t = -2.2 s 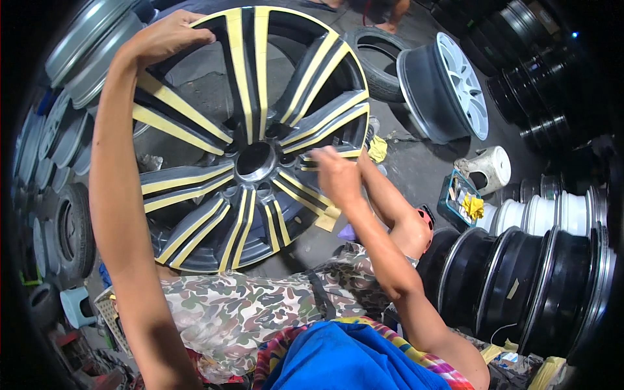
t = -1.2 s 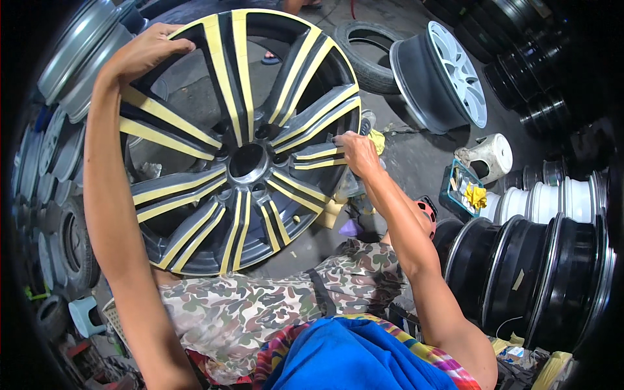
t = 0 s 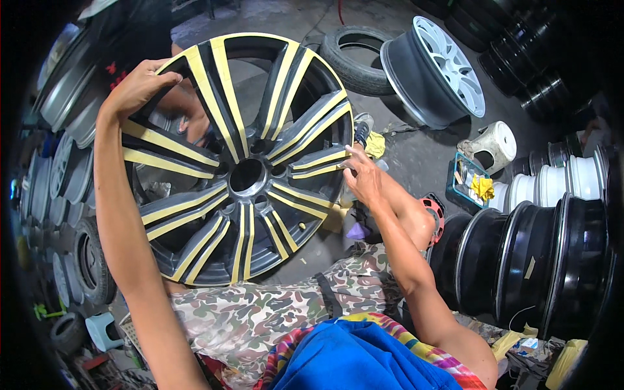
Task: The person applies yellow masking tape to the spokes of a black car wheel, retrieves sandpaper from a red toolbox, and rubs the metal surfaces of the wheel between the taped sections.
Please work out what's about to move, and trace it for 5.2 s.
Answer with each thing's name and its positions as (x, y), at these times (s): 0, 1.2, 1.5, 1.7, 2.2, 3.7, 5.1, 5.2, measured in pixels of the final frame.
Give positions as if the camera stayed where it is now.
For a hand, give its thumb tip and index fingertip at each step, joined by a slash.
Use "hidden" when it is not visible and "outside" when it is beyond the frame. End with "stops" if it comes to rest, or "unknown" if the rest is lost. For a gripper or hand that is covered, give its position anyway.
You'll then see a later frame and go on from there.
small piece of sandpaper: (346, 162) (327, 162) (321, 160) (345, 150) (331, 155) (304, 164) (326, 171) (309, 176)
left hand: (178, 78)/(180, 79) (162, 89)/(160, 87) (163, 86)/(160, 86) (162, 82)/(158, 81) (168, 86)/(167, 86) (171, 80)/(167, 87) (175, 83)/(174, 79) (157, 89)/(158, 88)
right hand: (348, 170)/(345, 165) (336, 174)/(326, 158) (329, 172)/(321, 157) (351, 163)/(344, 149) (341, 169)/(333, 155) (313, 173)/(305, 162) (335, 179)/(326, 169) (322, 184)/(311, 175)

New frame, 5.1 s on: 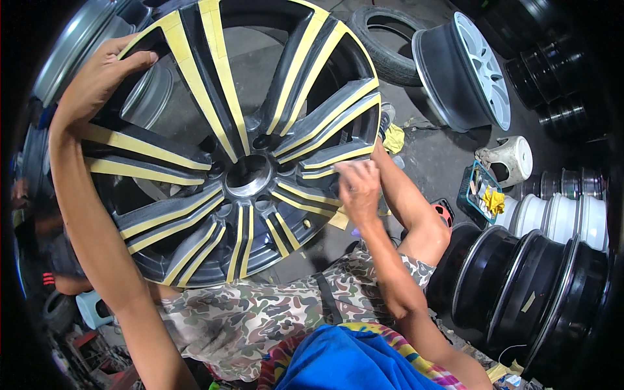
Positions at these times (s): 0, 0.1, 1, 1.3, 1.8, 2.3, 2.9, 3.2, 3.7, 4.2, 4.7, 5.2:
black wheel with yellow masking tape: (248, 170) (235, 177) (240, 172) (238, 172) (243, 169) (235, 174) (234, 176) (239, 171) (235, 175) (240, 171) stops
small piece of sandpaper: (337, 168) (318, 173) (358, 163) (354, 160) (352, 162) (318, 178) (309, 177) (309, 176) (335, 169) (341, 207) (316, 180) (264, 112)
left hand: (155, 58)/(158, 51) (132, 67)/(137, 64) (145, 59)/(145, 56) (149, 63)/(152, 53) (155, 57)/(158, 50) (152, 58)/(162, 47) (154, 57)/(166, 46) (156, 53)/(167, 43) (154, 57)/(162, 51) (175, 38)/(175, 35) (139, 54)/(141, 84) (160, 43)/(158, 62)
right hand: (346, 178)/(338, 166) (331, 183)/(321, 172) (361, 169)/(359, 157) (364, 169)/(357, 158) (357, 169)/(351, 160) (328, 181)/(317, 168) (321, 181)/(305, 169) (324, 181)/(309, 168) (341, 177)/(331, 164) (343, 206)/(340, 200) (318, 188)/(316, 175) (277, 123)/(271, 113)

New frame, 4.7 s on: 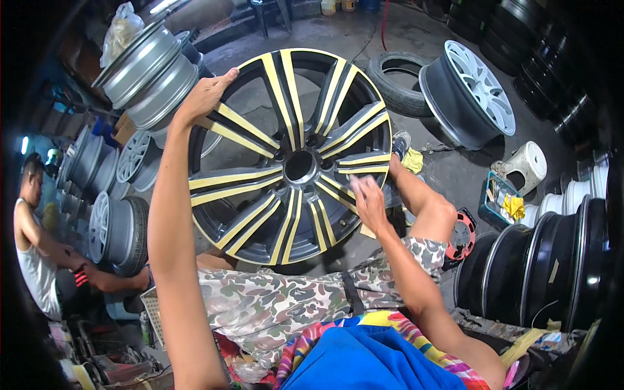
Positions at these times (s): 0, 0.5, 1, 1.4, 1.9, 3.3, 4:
black wheel with yellow masking tape: (298, 164) (299, 162) (301, 162) (297, 164) (300, 165) (308, 157) (319, 149)
small piece of sandpaper: (352, 179) (314, 125) (323, 117) (319, 119) (324, 124) hidden hidden
left hand: (236, 71)/(229, 94) (249, 67)/(241, 83) (257, 61)/(242, 87) (254, 66)/(249, 77) (258, 63)/(254, 72) (205, 156)/(196, 165) (214, 159)/(212, 178)
right hand: (354, 186)/(353, 176) (323, 132)/(319, 126) (329, 123)/(327, 119) (329, 125)/(322, 120) (334, 140)/(332, 135) (361, 175)/(359, 177) (369, 179)/(363, 185)

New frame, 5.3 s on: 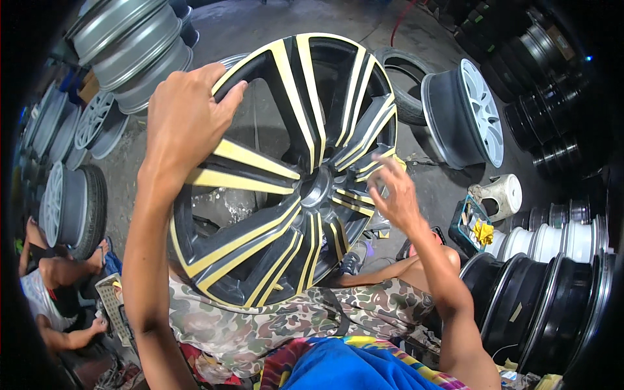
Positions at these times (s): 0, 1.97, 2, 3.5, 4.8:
black wheel with yellow masking tape: (308, 183) (319, 184) (319, 184) (318, 196) (323, 196)
small piece of sandpaper: (376, 159) (374, 177) (374, 177) (345, 168) (365, 149)
left hand: (238, 87)/(220, 87) (245, 115)/(217, 125) (246, 115)/(217, 126) (263, 93)/(235, 96) (261, 95)/(235, 102)
right hand: (375, 188)/(377, 182) (371, 182)/(375, 183) (371, 181)/(375, 182) (354, 183)/(347, 175) (370, 166)/(363, 150)

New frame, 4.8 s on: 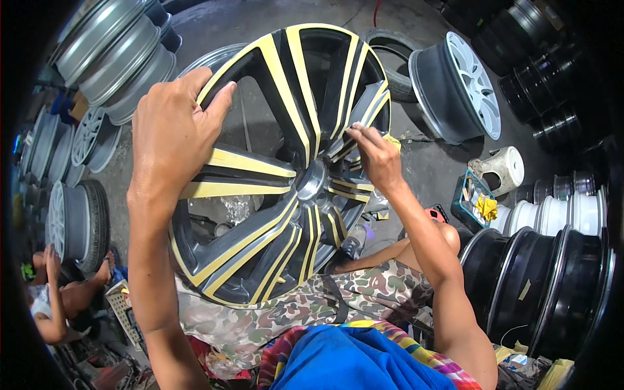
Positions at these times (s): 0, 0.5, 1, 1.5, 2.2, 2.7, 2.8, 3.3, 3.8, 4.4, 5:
small piece of sandpaper: (354, 129) (353, 131) (347, 136) (343, 143) (367, 109) (377, 95) (376, 93) (381, 88) (375, 90) stops
left hand: (230, 85)/(207, 96) (222, 92)/(200, 105) (221, 91)/(194, 104) (217, 96)/(191, 114) (223, 97)/(197, 115) (225, 101)/(198, 118) (222, 97)/(195, 115) (224, 100)/(198, 114) (217, 96)/(187, 116) (223, 99)/(196, 114) (221, 100)/(195, 112)
right hand: (361, 145)/(351, 130) (364, 146)/(350, 131) (358, 152)/(346, 138) (357, 153)/(344, 143) (375, 124)/(365, 115) (385, 107)/(378, 98) (384, 102)/(377, 93) (389, 97)/(382, 86) (383, 100)/(377, 89) (389, 107)/(380, 97) (387, 106)/(378, 95)

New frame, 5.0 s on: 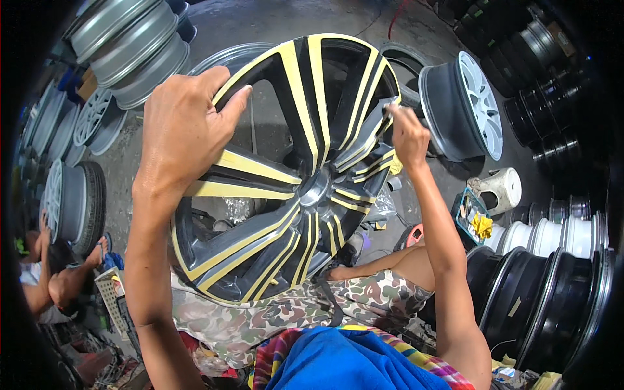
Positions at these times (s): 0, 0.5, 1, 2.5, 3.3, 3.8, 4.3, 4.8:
black wheel with yellow masking tape: (308, 181) (307, 180) (304, 181) (316, 183) (321, 181) stops
small piece of sandpaper: (390, 105) (385, 120) (393, 105) (388, 105) (375, 138) (392, 120) (398, 112) (399, 111)
right hand: (398, 118)/(390, 107) (394, 125)/(386, 115) (400, 117)/(390, 108) (395, 118)/(386, 111) (386, 144)/(377, 137) (399, 129)/(393, 120) (401, 123)/(395, 113) (406, 119)/(401, 110)

